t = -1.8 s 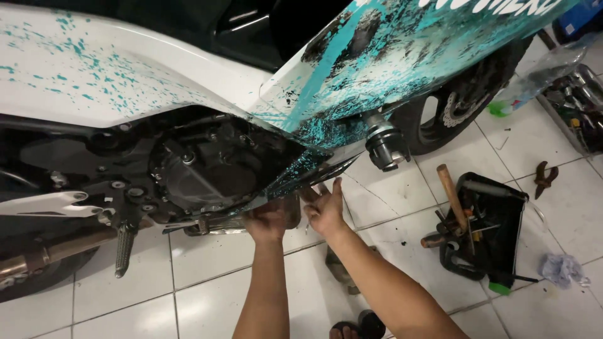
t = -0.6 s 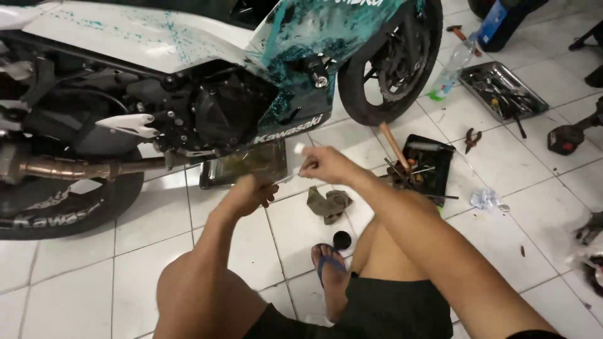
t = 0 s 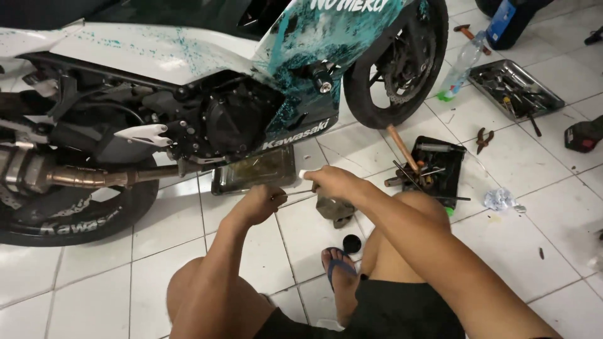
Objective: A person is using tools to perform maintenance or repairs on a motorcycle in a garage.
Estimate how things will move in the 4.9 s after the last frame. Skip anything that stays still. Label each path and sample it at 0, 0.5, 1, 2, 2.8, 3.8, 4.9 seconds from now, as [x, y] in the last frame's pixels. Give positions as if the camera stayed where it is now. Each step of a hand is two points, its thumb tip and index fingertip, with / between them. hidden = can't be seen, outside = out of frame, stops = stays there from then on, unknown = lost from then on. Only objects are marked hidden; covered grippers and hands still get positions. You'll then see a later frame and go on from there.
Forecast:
silver Allen key: [297, 193] [299, 195] [302, 195] [303, 193] [305, 193] [305, 179] [306, 159]
left hand: [285, 199]/[284, 199] [289, 205]/[290, 198] [296, 199]/[294, 200] [299, 195]/[296, 197] [297, 195]/[295, 198] [296, 189]/[292, 188] [307, 178]/[296, 179]
right hand: [321, 191]/[305, 182] [320, 189]/[304, 180] [316, 192]/[302, 180] [316, 191]/[305, 182] [315, 193]/[304, 181] [312, 176]/[312, 169] [307, 157]/[309, 152]

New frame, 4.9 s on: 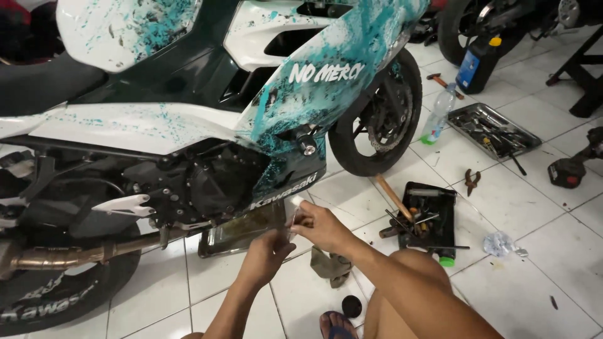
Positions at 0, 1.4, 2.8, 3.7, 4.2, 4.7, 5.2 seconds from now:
silver Allen key: [290, 228] [287, 210] [338, 166] [351, 135] [382, 104] [374, 99] [369, 124]
dark gray plastic inner fairing panel: hidden hidden hidden [359, 115] [375, 93] [371, 94] [366, 110]
left hand: [293, 246]/[281, 249] [285, 229]/[289, 224] [340, 174]/[336, 187] [361, 138]/[361, 141] [380, 103]/[377, 96] [379, 102]/[377, 98] [366, 142]/[360, 144]
right hand: [290, 228]/[292, 222] [316, 195]/[317, 191] [418, 110]/[437, 91] [381, 103]/[384, 99] [382, 108]/[380, 105] [379, 101]/[383, 102] [380, 103]/[384, 95]

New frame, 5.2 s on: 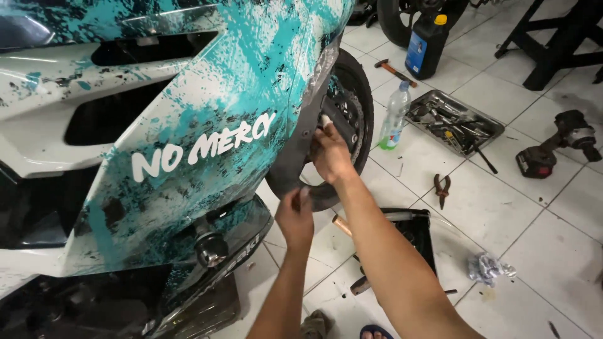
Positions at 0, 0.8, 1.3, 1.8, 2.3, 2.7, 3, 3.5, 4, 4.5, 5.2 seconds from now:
silver Allen key: [306, 166] [309, 208] [312, 209] [305, 203] [302, 192] stops
dark gray plastic inner fairing panel: [300, 141] [301, 153] [303, 153] [296, 150] [294, 152] hidden hidden hidden hidden hidden hidden
left hand: [306, 190]/[299, 191] [291, 186]/[291, 183] [294, 184]/[299, 182] [287, 180]/[288, 177] [277, 173]/[276, 171] [290, 171]/[282, 161] [292, 171]/[283, 161] [292, 171]/[282, 161] [291, 171]/[283, 162] [289, 168]/[284, 160] [286, 165]/[280, 159]
right hand: [316, 131]/[320, 117] [315, 130]/[321, 114] [316, 129]/[320, 114] [321, 125]/[329, 106] [302, 128]/[312, 111] [322, 105]/[328, 87] [326, 86]/[333, 70] [326, 100]/[339, 86] [326, 100]/[339, 90] [343, 83]/[346, 65] [351, 60]/[346, 54]

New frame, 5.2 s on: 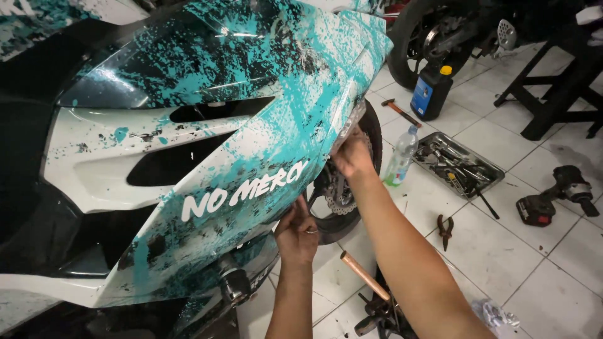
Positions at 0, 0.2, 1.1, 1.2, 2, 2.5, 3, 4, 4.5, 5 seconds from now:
right hand: [364, 112]/[359, 104] [358, 117]/[368, 107] [360, 96]/[369, 94] [356, 94]/[360, 92] [364, 101]/[368, 97] [364, 104]/[361, 98] [357, 104]/[349, 98] [362, 92]/[345, 85] [361, 96]/[353, 88] [365, 95]/[347, 91]

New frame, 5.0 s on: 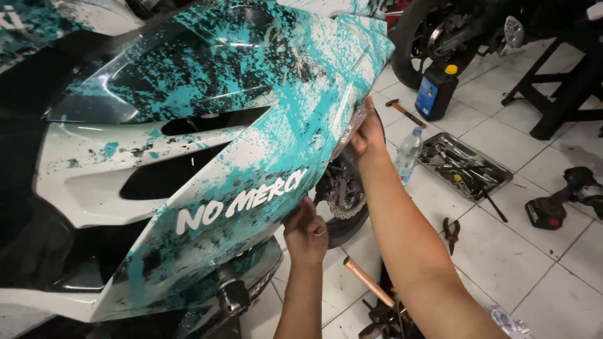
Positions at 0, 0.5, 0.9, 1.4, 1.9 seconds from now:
silver Allen key: [318, 234] [345, 188] [343, 190] stops
left hand: [305, 208]/[298, 207] [332, 159]/[327, 165] [331, 162]/[325, 163] stops
right hand: [366, 96]/[348, 92] [358, 97]/[353, 89] [355, 95]/[354, 84] [349, 95]/[352, 84] [348, 93]/[351, 82]

